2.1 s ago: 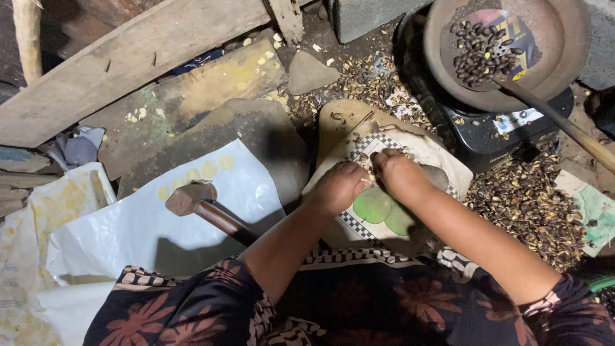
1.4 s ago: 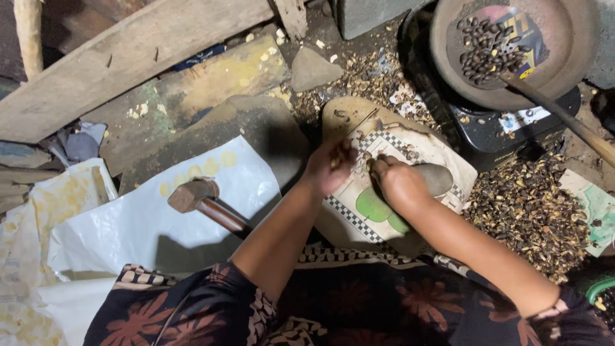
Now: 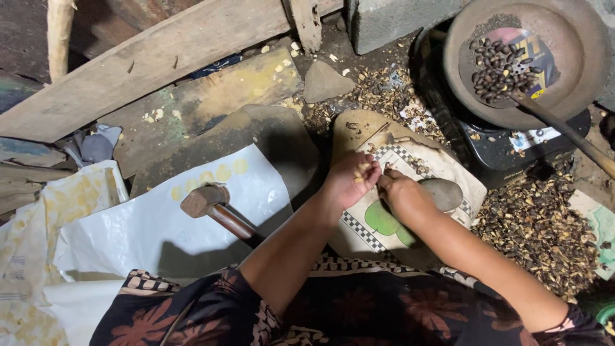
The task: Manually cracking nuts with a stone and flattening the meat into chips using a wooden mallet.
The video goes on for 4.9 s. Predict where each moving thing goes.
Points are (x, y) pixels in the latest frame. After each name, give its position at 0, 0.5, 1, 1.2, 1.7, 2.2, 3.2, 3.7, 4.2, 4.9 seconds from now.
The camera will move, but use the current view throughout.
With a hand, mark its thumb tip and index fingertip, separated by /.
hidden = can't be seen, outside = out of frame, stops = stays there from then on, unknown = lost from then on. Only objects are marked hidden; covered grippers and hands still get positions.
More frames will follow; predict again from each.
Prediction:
square-headed mallet with brown handle: (217, 210) (217, 210) (217, 210) (217, 210) (215, 202) (232, 199) (224, 202) (186, 198) (190, 201) (197, 220)
left hand: (360, 154)/(367, 157) (375, 161)/(379, 173) (182, 203)/(186, 205) (211, 216)/(214, 210) (222, 240)/(195, 225) (204, 232)/(201, 228) (190, 237)/(186, 235) (197, 234)/(189, 234) (174, 241)/(172, 239) (184, 240)/(177, 236)
right hand: (383, 196)/(381, 188) (417, 179)/(413, 175) (291, 248)/(304, 239) (251, 248)/(259, 222) (212, 218)/(230, 204) (234, 218)/(250, 203) (229, 221)/(243, 208) (189, 225)/(212, 212) (195, 222)/(213, 205) (202, 236)/(213, 220)

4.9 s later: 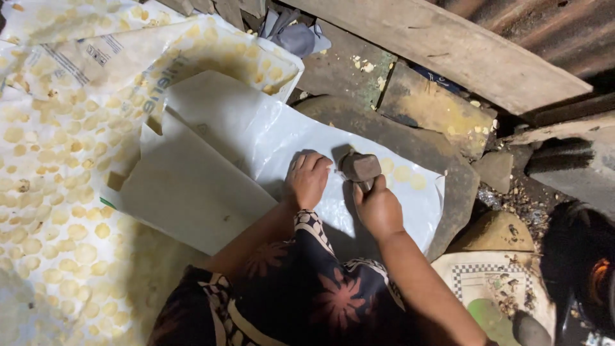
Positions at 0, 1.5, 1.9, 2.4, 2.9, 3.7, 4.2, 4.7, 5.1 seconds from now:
square-headed mallet with brown handle: (362, 172) (353, 168) (393, 129) (358, 136) (354, 146) (338, 146) (388, 226) (424, 207) (435, 211)
left hand: (327, 170)/(330, 162) (319, 171)/(323, 167) (329, 150)/(326, 130) (315, 160)/(312, 150) (316, 164)/(309, 161) (298, 161)/(302, 160) (322, 181)/(323, 185) (368, 216)/(385, 188) (328, 230)/(326, 220)
right hand: (356, 188)/(375, 188) (347, 185)/(367, 181) (373, 137)/(382, 139) (350, 153)/(374, 153) (346, 162)/(365, 164) (333, 167)/(354, 166) (378, 242)/(395, 246) (416, 229)/(425, 228) outside

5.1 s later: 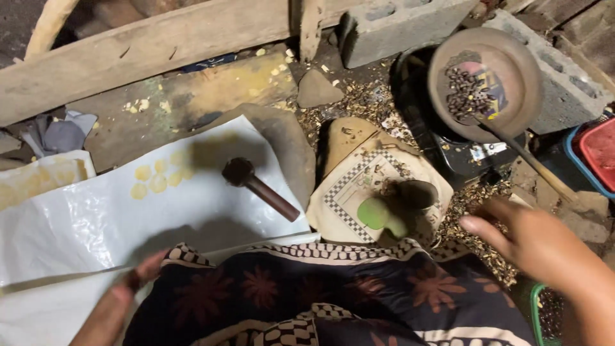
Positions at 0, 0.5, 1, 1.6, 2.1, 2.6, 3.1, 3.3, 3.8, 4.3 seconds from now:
round grey stone: (416, 194) (416, 194) (416, 194) (416, 194) (399, 195) (416, 183) stops
ladle with long wooden handle: (521, 151) (521, 151) (521, 151) (521, 151) (521, 151) (521, 151) (490, 119) (491, 118) (491, 118) (496, 109)
left hand: (115, 283)/(167, 256) (152, 268)/(160, 267) (197, 224)/(180, 231) (324, 191)/(316, 197) (383, 156)/(386, 158) (379, 180)/(373, 180) (382, 173)/(374, 179) (382, 172)/(377, 179) (377, 159)/(377, 164) (380, 156)/(378, 157)
right hand: (466, 225)/(484, 227) (496, 266)/(495, 287) (436, 221)/(440, 227) (419, 211)/(419, 209) (392, 217)/(382, 192) (499, 128)/(504, 117) (502, 143)/(498, 153) (501, 144)/(494, 144) (504, 151)/(498, 148) (432, 76)/(460, 72)

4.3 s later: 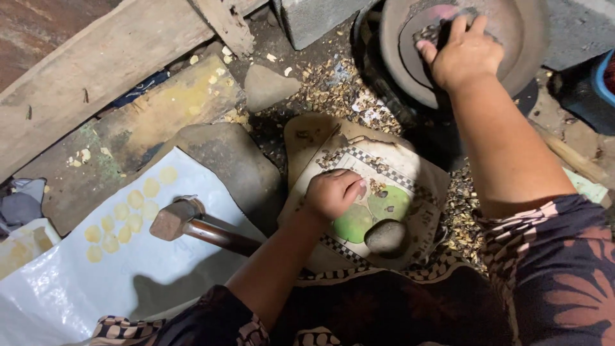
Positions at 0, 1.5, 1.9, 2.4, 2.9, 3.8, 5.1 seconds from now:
round grey stone: (386, 237) (383, 218) (373, 193) (376, 183) (413, 163) (384, 146) (361, 191)
left hand: (360, 181)/(360, 179) (355, 179)/(355, 171) (370, 187)/(367, 181) (355, 179)/(359, 165) (352, 183)/(351, 176) (371, 187)/(369, 178) (356, 179)/(355, 170)
right hand: (423, 42)/(464, 22) (394, 229)/(393, 197) (390, 198)/(397, 168) (391, 184)/(394, 156) (422, 159)/(435, 135) (396, 145)/(404, 120) (377, 195)/(387, 171)

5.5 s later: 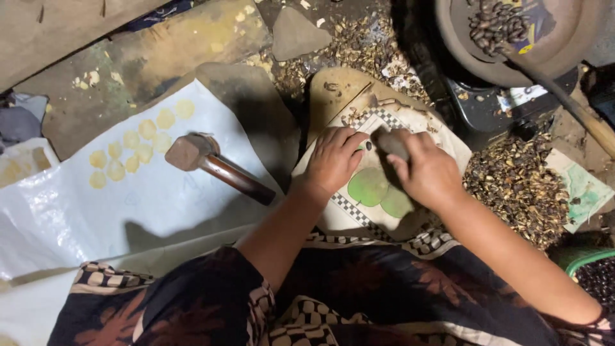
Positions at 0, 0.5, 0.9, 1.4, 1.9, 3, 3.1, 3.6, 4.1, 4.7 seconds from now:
round grey stone: (391, 144) (391, 144) (389, 146) (377, 158) (382, 140) (377, 144) (381, 141) (375, 137) (372, 144) (427, 179)
handful of nuts: (368, 145) (361, 144) (360, 145) (359, 146) (357, 148) (353, 150) (353, 150) (356, 148) (353, 151) (370, 152)
left hand: (359, 151)/(366, 132) (360, 149)/(363, 139) (357, 149)/(362, 140) (356, 157)/(362, 139) (355, 154)/(358, 142) (349, 153)/(352, 140) stops
right hand: (392, 160)/(396, 133) (387, 152)/(398, 133) (386, 156)/(397, 137) (379, 173)/(379, 147) (385, 155)/(390, 125) (380, 157)/(383, 127) (383, 153)/(389, 123) (381, 153)/(385, 128) (374, 155)/(381, 134) (396, 193)/(408, 163)

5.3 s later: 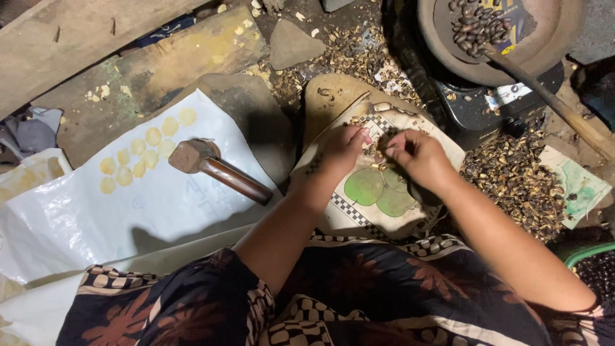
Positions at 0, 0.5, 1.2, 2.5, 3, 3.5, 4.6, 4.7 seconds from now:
square-headed mallet with brown handle: (211, 166) (211, 166) (211, 166) (211, 166) (211, 166) (211, 166) (206, 125) (217, 126)
handful of nuts: (375, 154) (385, 150) (354, 156) (239, 115) (191, 194) hidden hidden hidden
left hand: (367, 129)/(368, 144) (388, 156)/(388, 154) (359, 136)/(368, 142) (239, 90)/(240, 108) (187, 183)/(192, 183) (161, 186)/(171, 185) (195, 138)/(193, 139) (188, 147)/(179, 138)
right hand: (390, 162)/(394, 157) (393, 152)/(389, 161) (378, 162)/(379, 155) outside/(610, 259) unknown

